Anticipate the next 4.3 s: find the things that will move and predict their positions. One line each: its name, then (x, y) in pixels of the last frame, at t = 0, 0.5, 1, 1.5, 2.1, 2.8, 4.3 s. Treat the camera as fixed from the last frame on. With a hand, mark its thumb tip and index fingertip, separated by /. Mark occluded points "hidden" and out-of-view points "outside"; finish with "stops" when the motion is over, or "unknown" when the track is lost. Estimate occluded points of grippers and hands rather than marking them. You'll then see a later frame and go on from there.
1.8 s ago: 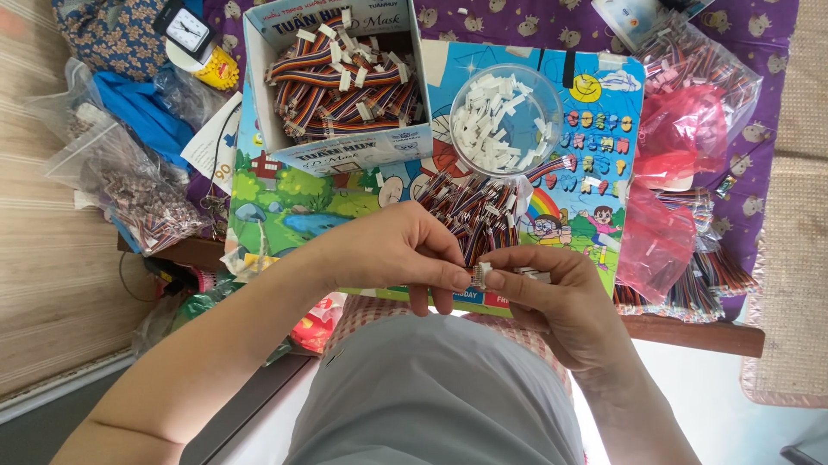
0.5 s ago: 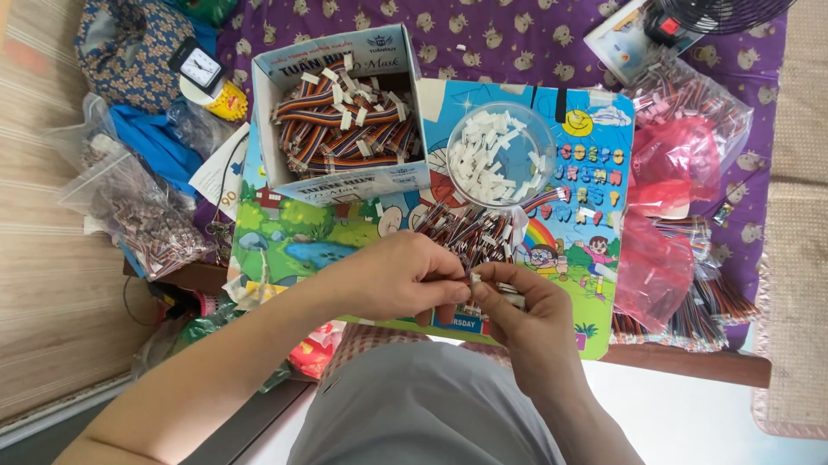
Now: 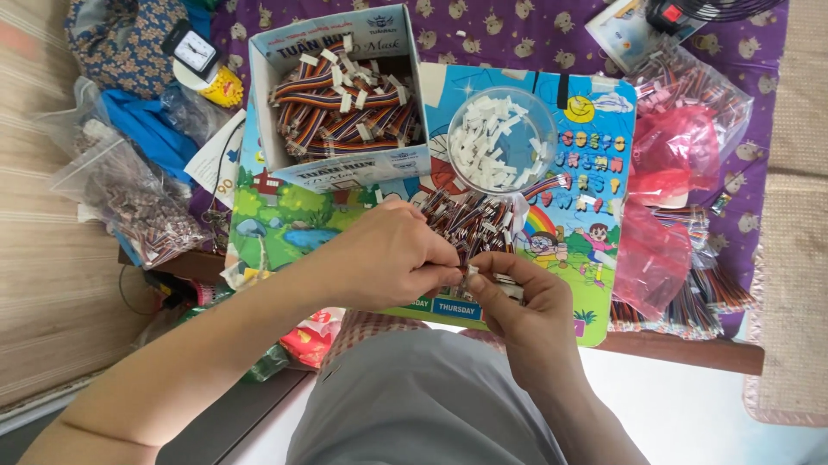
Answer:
multicolored ribbon cable: (464, 275) (358, 98) hidden hidden hidden hidden hidden
multicolored ribbon cable: hidden hidden hidden (490, 267) (486, 255) (482, 268) (436, 289)
handful of white plastic connectors: (510, 289) hidden hidden hidden hidden (534, 283) (540, 290)
small white plastic connector: (472, 273) (382, 100) hidden hidden hidden hidden hidden
left hand: (462, 278)/(421, 286) (360, 117)/(369, 139) (500, 281)/(474, 284) (486, 255)/(479, 263) (494, 229)/(511, 233) (484, 274)/(495, 275) (476, 291)/(480, 298)
right hand: (471, 279)/(468, 274) (544, 230)/(524, 231) (517, 266)/(511, 278) (484, 289)/(483, 306) (477, 294)/(472, 299) (529, 258)/(501, 240) (503, 298)/(497, 282)

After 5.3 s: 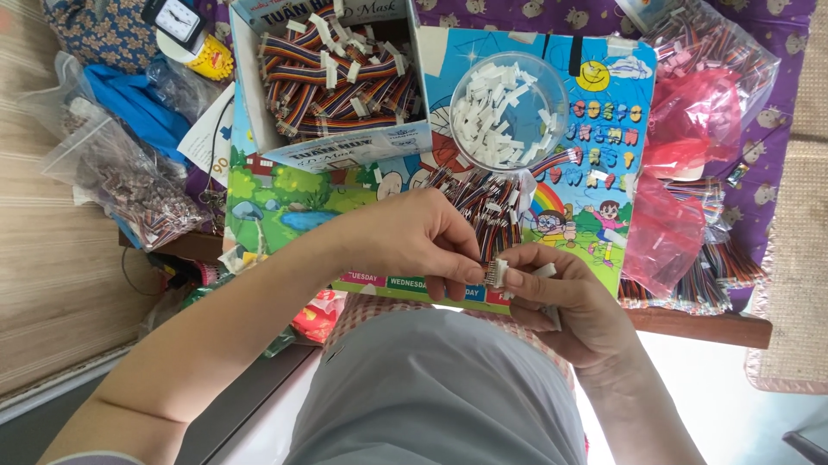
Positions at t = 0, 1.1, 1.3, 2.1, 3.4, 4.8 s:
multicolored ribbon cable: (481, 273) (479, 254) (478, 257) hidden hidden hidden
multicolored ribbon cable: hidden hidden hidden hidden (482, 294) (450, 290)
small white plastic connector: (499, 273) (496, 250) (490, 253) hidden hidden hidden
left hand: (475, 276)/(488, 281) (472, 250)/(471, 281) (468, 244)/(460, 269) (465, 239)/(464, 241) (516, 296)/(523, 301) (494, 295)/(502, 303)
right hand: (503, 283)/(497, 266) (492, 258)/(496, 247) (487, 266)/(491, 256) (473, 269)/(487, 281) (521, 244)/(507, 236) (521, 295)/(512, 269)

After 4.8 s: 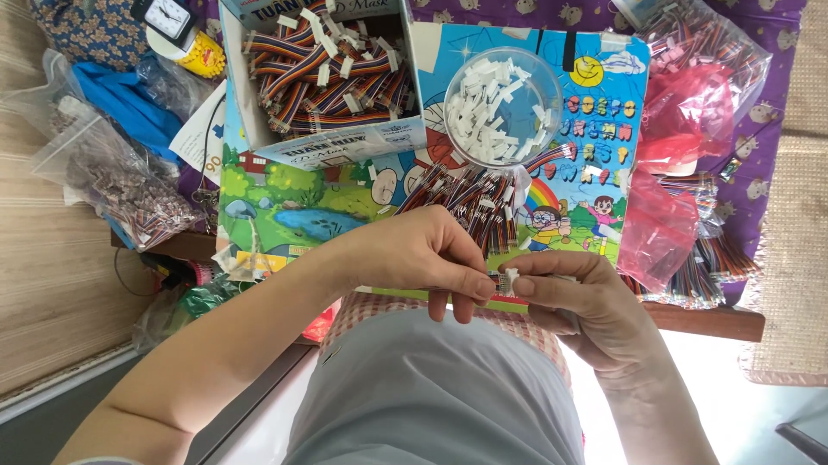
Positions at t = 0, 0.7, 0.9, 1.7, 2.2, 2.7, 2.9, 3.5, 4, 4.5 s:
multicolored ribbon cable: (446, 287) (433, 285) (434, 287) (446, 292) (481, 290) (479, 278) (482, 275) (477, 273) (345, 70) hidden
handful of white plastic connectors: hidden (556, 286) (557, 287) (553, 293) (549, 292) (550, 286) (539, 288) (540, 288) hidden hidden
small white plastic connector: (511, 279) (503, 282) (501, 286) (501, 294) (498, 289) (497, 280) (494, 272) (491, 271) (369, 73) hidden
left hand: (490, 291)/(498, 299) (480, 297)/(482, 308) (480, 302)/(484, 306) (482, 301)/(489, 307) (481, 295)/(486, 306) (480, 281)/(487, 291) (478, 274)/(486, 289) (466, 260)/(461, 289) (358, 82)/(342, 114) (479, 276)/(447, 277)
right hand: (518, 292)/(508, 265) (511, 295)/(503, 271) (509, 297)/(501, 273) (506, 307)/(503, 288) (508, 301)/(500, 285) (500, 291)/(499, 276) (488, 282)/(494, 267) (490, 280)/(496, 267) (500, 238)/(490, 258) (491, 273)/(486, 284)

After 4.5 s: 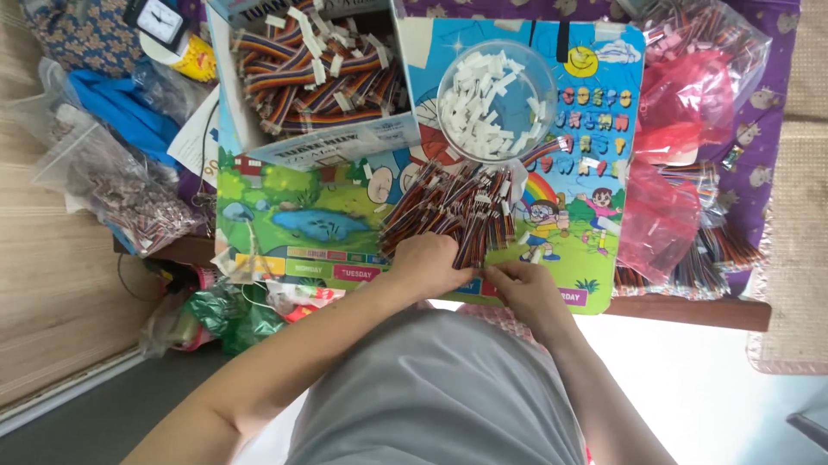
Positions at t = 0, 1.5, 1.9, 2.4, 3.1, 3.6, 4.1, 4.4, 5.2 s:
multicolored ribbon cable: hidden (464, 317) (473, 297) (473, 305) (465, 301) (463, 305) (464, 302) (471, 294) (465, 291)
handful of white plastic connectors: hidden hidden (525, 312) (539, 295) (544, 303) (522, 310) (529, 297) (532, 295) (515, 297)
small white plastic connector: hidden hidden hidden (486, 293) (487, 299) (477, 307) (488, 294) (490, 290) (475, 288)
left hand: (477, 272)/(446, 274) (498, 304)/(513, 305) (475, 305)/(487, 303) (482, 333)/(494, 329) (464, 325)/(472, 323) (461, 319)/(471, 320) (464, 293)/(467, 312) (462, 292)/(471, 304) (457, 284)/(448, 308)
right hand: (490, 269)/(486, 280) (484, 266)/(474, 262) (500, 283)/(483, 260) (492, 307)/(484, 271) (497, 312)/(488, 284) (476, 316)/(480, 295) (489, 302)/(491, 279) (486, 298)/(488, 276) (473, 294)/(474, 276)

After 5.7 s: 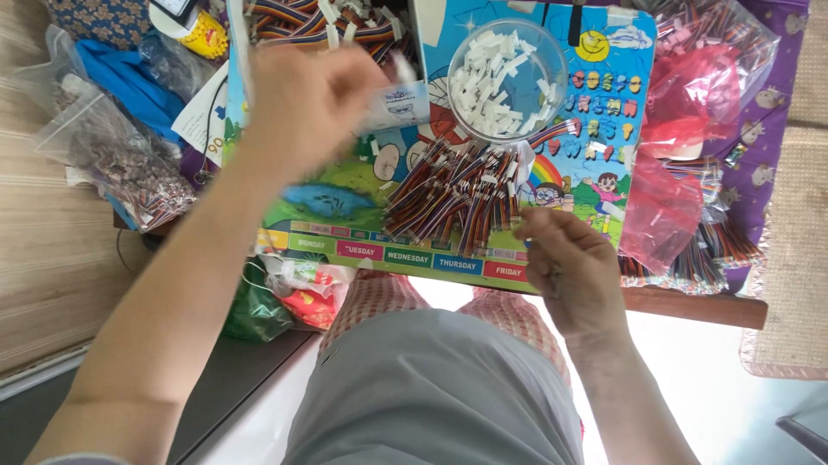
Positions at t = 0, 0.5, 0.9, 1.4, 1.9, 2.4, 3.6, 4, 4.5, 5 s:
multicolored ribbon cable: hidden hidden (483, 215) (487, 276) (489, 241) (486, 263) (434, 289) (476, 284) stops
handful of white plastic connectors: hidden hidden hidden hidden (557, 273) (554, 305) hidden hidden hidden (545, 289)
small white plastic connector: hidden hidden hidden hidden hidden (511, 257) (505, 280) stops
left hand: (370, 86)/(380, 91) (490, 254)/(454, 247) (496, 245)/(498, 245) (517, 255)/(531, 265) (498, 250)/(504, 258) (496, 270)/(511, 268) (482, 298)/(487, 303) (480, 303)/(492, 301) (477, 292)/(484, 302) (469, 277)/(487, 291)
right hand: (533, 222)/(522, 214) (523, 246)/(514, 249) (482, 257)/(476, 257) (538, 238)/(514, 234) (549, 246)/(514, 218) (526, 253)/(509, 242) (514, 294)/(507, 273) (510, 294)/(507, 275) (491, 288)/(498, 271) (501, 289)/(507, 272)

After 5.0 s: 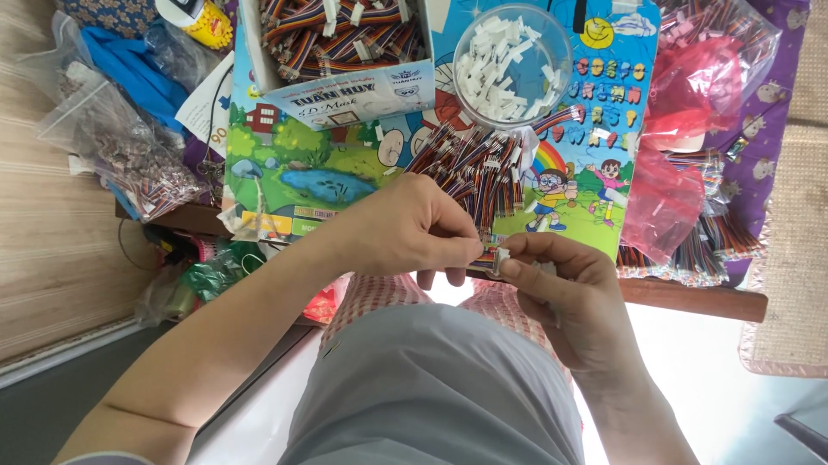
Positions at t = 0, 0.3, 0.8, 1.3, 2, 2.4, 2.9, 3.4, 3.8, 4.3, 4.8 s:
multicolored ribbon cable: (479, 261) (484, 259) (480, 249) (480, 212) (487, 213) (317, 11) hidden hidden hidden hidden hidden
multicolored ribbon cable: hidden hidden hidden hidden hidden hidden (506, 204) (490, 215) (497, 255) (505, 232) (500, 253)
handful of white plastic connectors: (546, 269) (549, 267) (537, 262) (551, 239) (536, 233) (532, 253) (528, 276) hidden hidden hidden (540, 255)
small white plastic connector: (502, 258) (505, 256) (495, 247) (513, 215) (500, 211) hidden hidden hidden hidden hidden hidden
left hand: (472, 252)/(489, 267) (478, 255)/(487, 273) (470, 242)/(460, 262) (504, 214)/(497, 198) (485, 208)/(489, 208) (339, 37)/(331, 30) (507, 203)/(520, 203) (507, 189)/(526, 193) (511, 246)/(519, 256) (519, 231)/(523, 243) (504, 255)/(514, 258)
right hand: (502, 269)/(507, 254) (501, 267)/(507, 250) (491, 259)/(497, 245) (513, 226)/(511, 215) (501, 221)/(500, 212) (466, 231)/(494, 229) (501, 236)/(498, 241) (485, 256)/(473, 259) (533, 198)/(510, 198) (538, 195)/(516, 197) (529, 227)/(511, 206)

